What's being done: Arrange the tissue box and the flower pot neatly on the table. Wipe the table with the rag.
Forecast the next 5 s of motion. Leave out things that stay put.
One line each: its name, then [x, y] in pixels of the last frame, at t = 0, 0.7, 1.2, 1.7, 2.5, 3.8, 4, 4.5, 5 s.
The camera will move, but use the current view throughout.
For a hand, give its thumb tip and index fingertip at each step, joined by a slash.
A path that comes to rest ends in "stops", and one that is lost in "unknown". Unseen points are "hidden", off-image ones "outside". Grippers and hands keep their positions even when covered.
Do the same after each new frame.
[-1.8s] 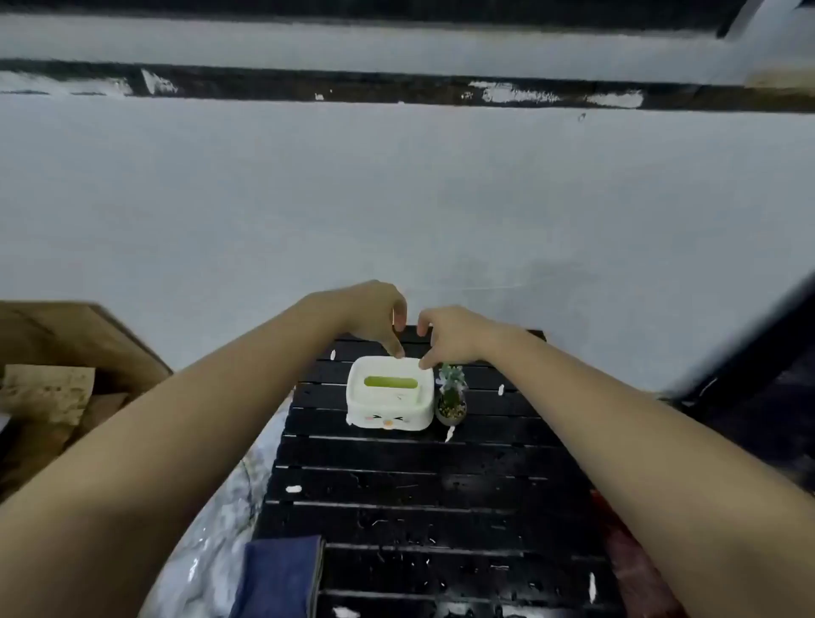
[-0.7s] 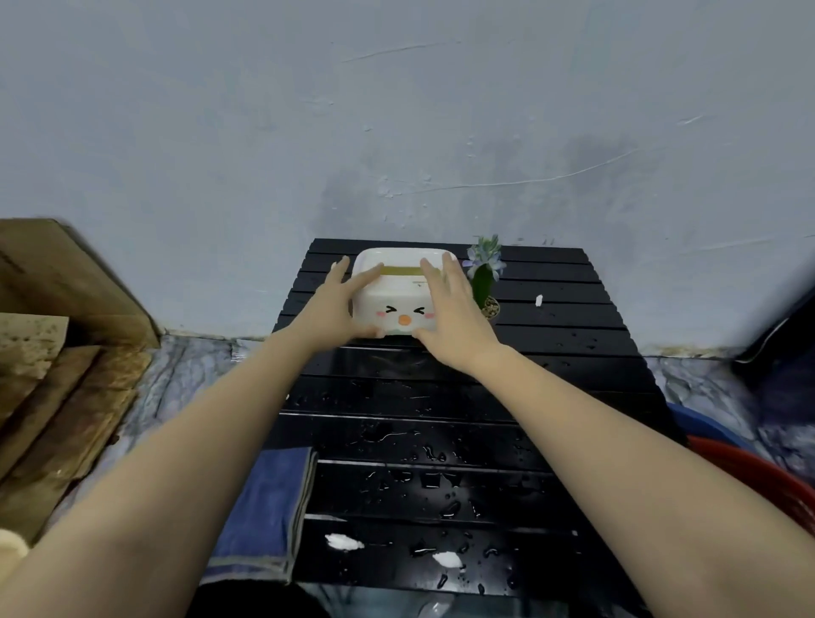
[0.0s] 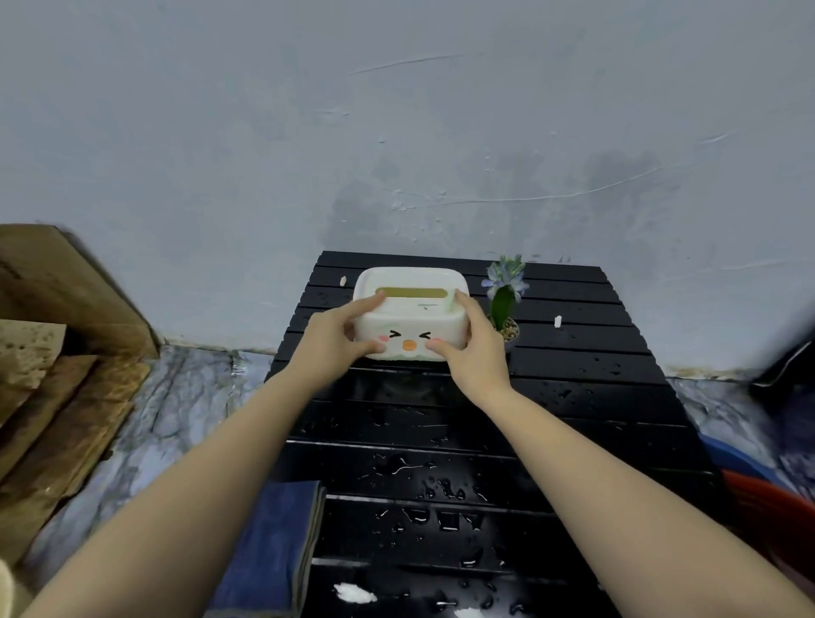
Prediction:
white tissue box with cartoon face: [410, 315] [407, 257] stops
small gray pot with blue flower: [503, 313] [503, 313] [503, 313] [503, 313] [505, 261] [481, 276] stops
blue rag: [274, 548] [274, 548] [274, 548] [274, 548] [274, 548] [274, 548] [253, 513] [361, 476] [226, 428]
white paper scrap: [355, 593] [355, 593] [355, 593] [355, 593] [355, 593] [355, 593] [355, 593] [405, 602] [414, 608]
left hand: [386, 349]/[385, 294] [385, 283]/[382, 239] [361, 282]/[357, 229] [415, 323]/[421, 305] [443, 345]/[443, 331] [330, 492]/[306, 440] [312, 522]/[259, 473] [417, 503]/[415, 463] [193, 397]/[216, 406]
right hand: [428, 340]/[456, 292] [422, 278]/[450, 238] [407, 280]/[440, 228] [467, 352]/[463, 335] [481, 295]/[475, 275] [509, 512]/[513, 454] [520, 527]/[524, 465] [518, 519]/[521, 461] [511, 512]/[517, 455]

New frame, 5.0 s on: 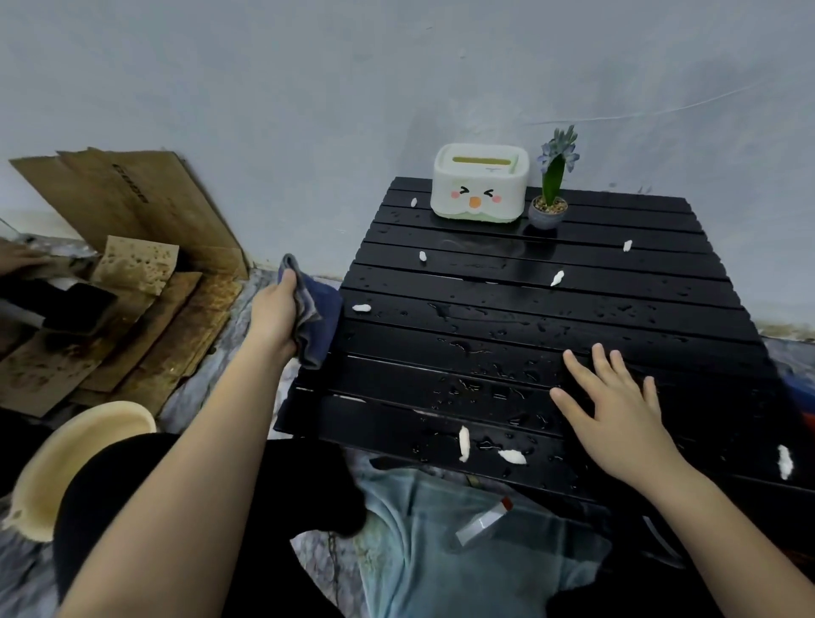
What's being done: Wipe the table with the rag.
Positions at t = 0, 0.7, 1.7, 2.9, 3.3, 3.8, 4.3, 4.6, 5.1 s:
blue rag: [313, 313] [474, 314] [359, 260] [552, 268] [455, 242] [546, 310] [368, 331] [555, 347] [338, 384]
white paper scrap: [362, 307] [493, 347] [497, 353] [497, 353] [497, 353] [497, 353] [497, 353] [573, 369] [597, 374]
white paper scrap: [423, 256] [423, 256] [423, 256] [576, 303] [590, 306] stops
white paper scrap: [558, 278] [558, 278] [558, 278] [562, 279] [588, 297] stops
left hand: [294, 272]/[310, 282] [502, 312]/[501, 294] [365, 281]/[363, 259] [540, 286]/[552, 247] [441, 265]/[451, 231] [523, 322]/[548, 293] [364, 369]/[359, 328] [552, 383]/[562, 336] [335, 429]/[329, 382]
right hand: [557, 388]/[569, 349] [559, 387]/[568, 344] [568, 360]/[586, 321] [598, 363]/[615, 326] [601, 382]/[622, 333] [596, 397]/[616, 339] [599, 423]/[618, 363] [598, 422]/[617, 363] [605, 483]/[624, 394]

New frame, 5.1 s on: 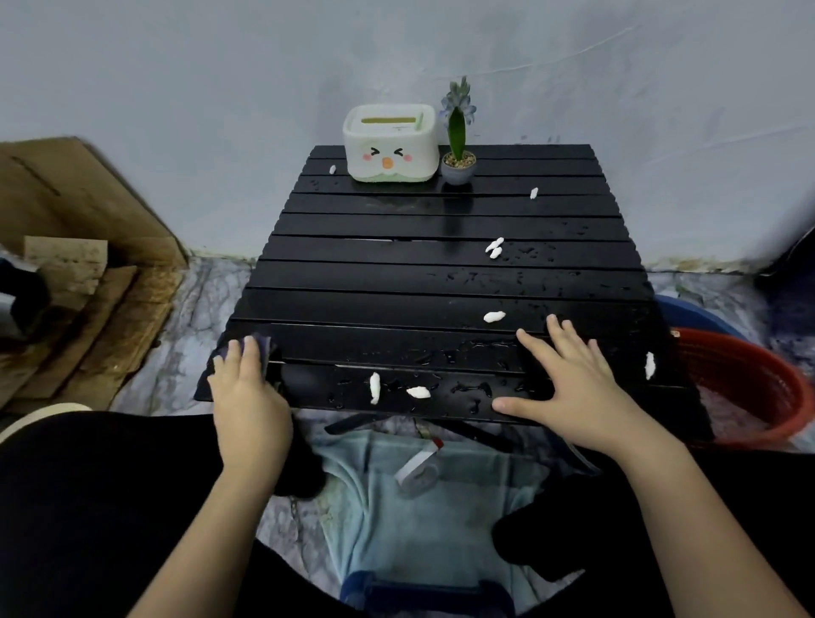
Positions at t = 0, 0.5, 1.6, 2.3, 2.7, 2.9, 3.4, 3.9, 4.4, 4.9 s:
blue rag: [255, 349] [441, 325] [426, 292] [581, 312] [432, 239] [551, 258] [398, 250] [614, 288] [490, 285] [514, 398]
white paper scrap: [494, 316] [494, 316] [494, 316] [616, 310] [642, 291] [642, 291] [642, 291] [682, 293] hidden hidden
white paper scrap: [374, 387] [374, 387] [374, 387] [591, 341] [588, 334] stops
white paper scrap: [419, 392] [419, 392] [419, 392] [595, 347] [606, 341] stops
white paper scrap: [495, 252] [495, 252] [495, 252] [495, 252] [495, 252] [561, 267] [618, 289] [636, 296] [663, 321] [663, 321]
white paper scrap: [494, 245] [494, 245] [494, 245] [494, 245] [494, 245] [551, 245] hidden hidden hidden hidden
left hand: [253, 390]/[245, 347] [433, 350]/[436, 302] [406, 319]/[413, 275] [558, 339]/[571, 283] [426, 267]/[421, 238] [522, 278]/[544, 238] [389, 277]/[388, 246] [597, 313]/[607, 263] [462, 293]/[507, 262] [466, 408]/[529, 390]
right hand: [493, 401]/[516, 325] [500, 403]/[519, 326] [533, 405]/[581, 313] [613, 424]/[698, 356] [613, 421]/[689, 341] [613, 421]/[689, 338] [614, 417]/[702, 346] [619, 416]/[702, 349] [612, 423]/[699, 350] [612, 426]/[697, 354]

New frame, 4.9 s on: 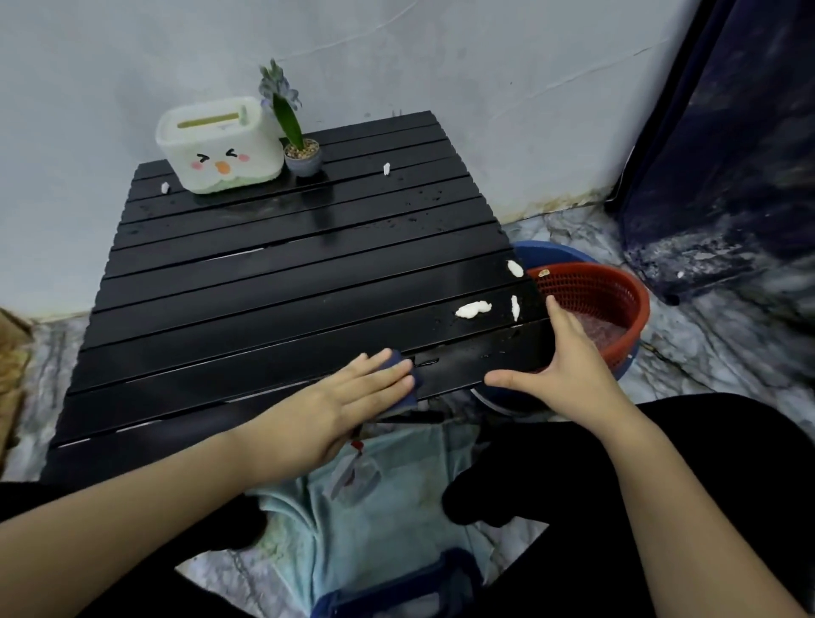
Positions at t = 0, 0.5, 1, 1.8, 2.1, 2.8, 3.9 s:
blue rag: [397, 382] [426, 312] [497, 300] [489, 319] [546, 284] [494, 333] [336, 414]
white paper scrap: [481, 306] [481, 306] [527, 297] hidden hidden hidden hidden
white paper scrap: [466, 311] [452, 289] [517, 280] hidden hidden hidden hidden
white paper scrap: [514, 307] [514, 307] [527, 309] [545, 311] hidden hidden hidden
left hand: [355, 408]/[407, 371] [407, 325]/[432, 294] [489, 309]/[503, 278] [487, 341]/[513, 311] [544, 289]/[560, 263] [478, 345]/[504, 316] [324, 433]/[351, 392]
right hand: [487, 380]/[548, 289] [489, 377]/[545, 287] [485, 375]/[550, 286] [490, 377]/[532, 304] [491, 375]/[538, 301] [493, 376]/[527, 305] [495, 375]/[526, 307]

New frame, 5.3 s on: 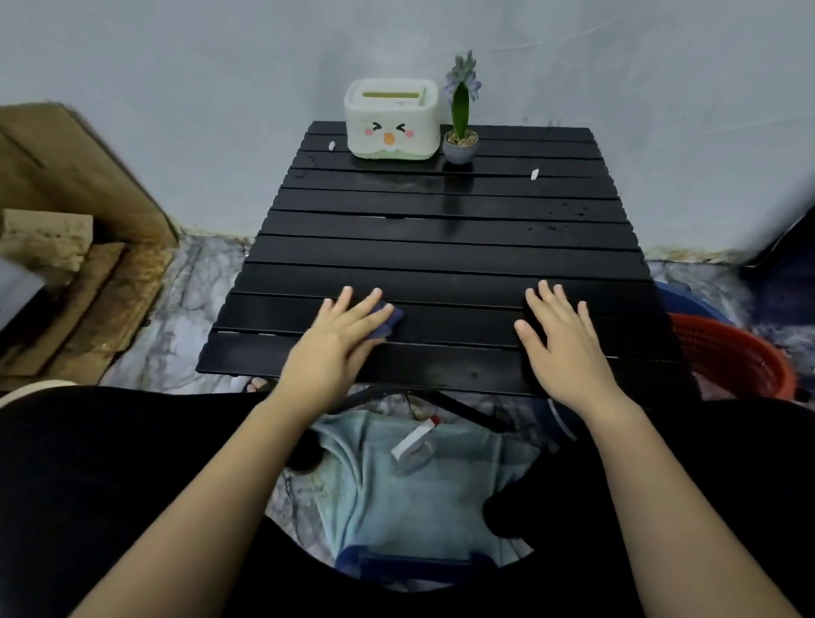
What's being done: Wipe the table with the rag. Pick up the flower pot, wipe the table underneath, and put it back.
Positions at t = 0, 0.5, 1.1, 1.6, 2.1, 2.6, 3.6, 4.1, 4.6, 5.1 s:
small gray pot with blue flower: [460, 126] [460, 126] [460, 126] [460, 126] [460, 126] [460, 124] [577, 90] [590, 72] [592, 89] [608, 65]
blue rag: [383, 320] [530, 352] [309, 327] [487, 275] [424, 199] [325, 190] [408, 179] [491, 131] [518, 163] [523, 138]
left hand: [377, 337]/[385, 309] [528, 357]/[515, 333] [310, 343]/[311, 318] [486, 282]/[489, 261] [423, 200]/[419, 199] [336, 185]/[318, 171] [421, 182]/[394, 165] [498, 137]/[491, 112] [512, 168]/[523, 149] [522, 141]/[517, 138]
right hand: [522, 319]/[530, 287] [585, 332]/[581, 302] [583, 333]/[581, 301] [537, 312]/[544, 291] [526, 231]/[526, 227] [454, 145]/[445, 118] [544, 116]/[541, 98] [558, 94]/[556, 75] [563, 108]/[562, 89] [580, 90]/[578, 70]

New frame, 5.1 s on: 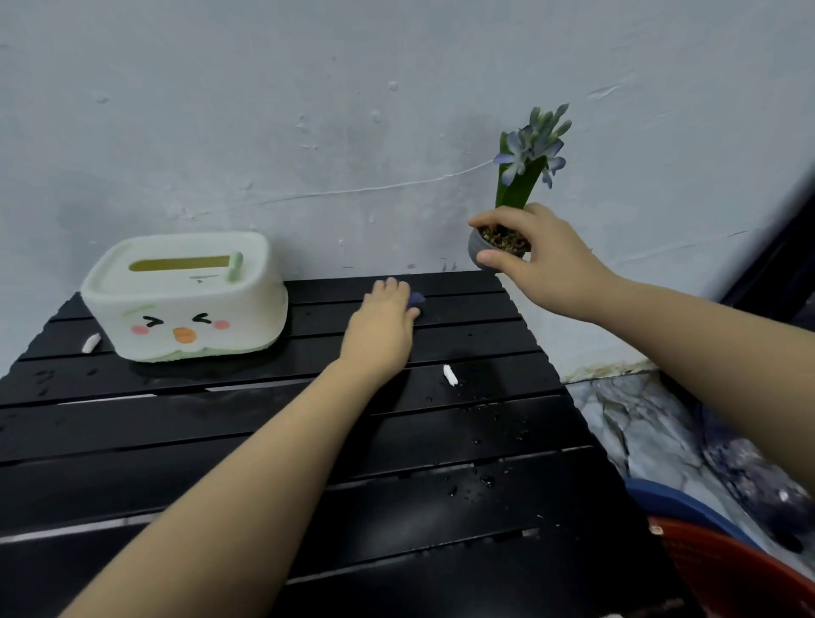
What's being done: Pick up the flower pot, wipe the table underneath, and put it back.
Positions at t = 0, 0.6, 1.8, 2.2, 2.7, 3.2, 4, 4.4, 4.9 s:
small gray pot with blue flower: [508, 214] [502, 201] [394, 265] stops
blue rag: [413, 301] [411, 289] [345, 337] [412, 373] [443, 347] [564, 548] outside outside outside
white paper scrap: [450, 375] [450, 375] [450, 375] [450, 375] [450, 375] [537, 461] outside hidden hidden
left hand: [411, 307]/[404, 300] [415, 292]/[413, 280] [347, 350]/[346, 311] [404, 383]/[417, 344] [438, 356]/[444, 331] [550, 544]/[585, 537] outside/[711, 574] outside outside
right hand: [481, 251]/[471, 222] [479, 239]/[467, 211] [378, 302]/[368, 275] [439, 385]/[468, 332] [504, 561]/[551, 458] outside/[616, 534] outside outside outside

